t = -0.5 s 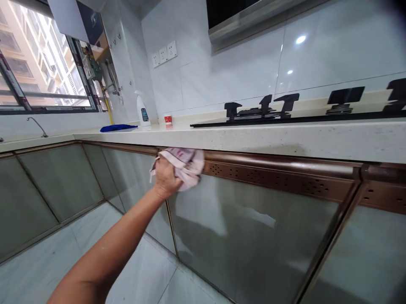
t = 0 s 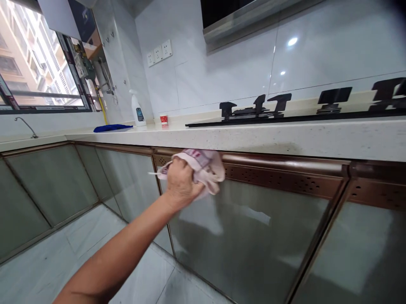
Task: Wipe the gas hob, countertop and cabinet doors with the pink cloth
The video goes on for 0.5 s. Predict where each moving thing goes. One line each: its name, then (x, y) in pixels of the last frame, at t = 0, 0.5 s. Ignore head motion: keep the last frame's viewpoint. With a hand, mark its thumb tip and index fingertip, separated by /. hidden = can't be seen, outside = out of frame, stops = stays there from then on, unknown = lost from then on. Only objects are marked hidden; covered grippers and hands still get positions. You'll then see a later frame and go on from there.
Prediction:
pink cloth: (198, 170) (258, 218)
left hand: (204, 176)/(199, 160) (264, 218)/(251, 187)

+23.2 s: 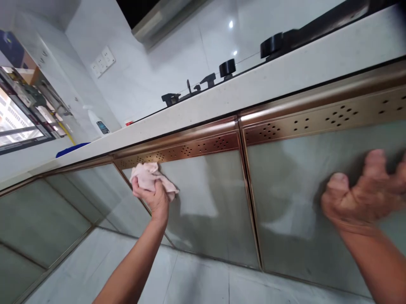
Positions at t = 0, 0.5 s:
pink cloth: (151, 179) (261, 158)
left hand: (157, 182)/(135, 179) (265, 176)/(286, 164)

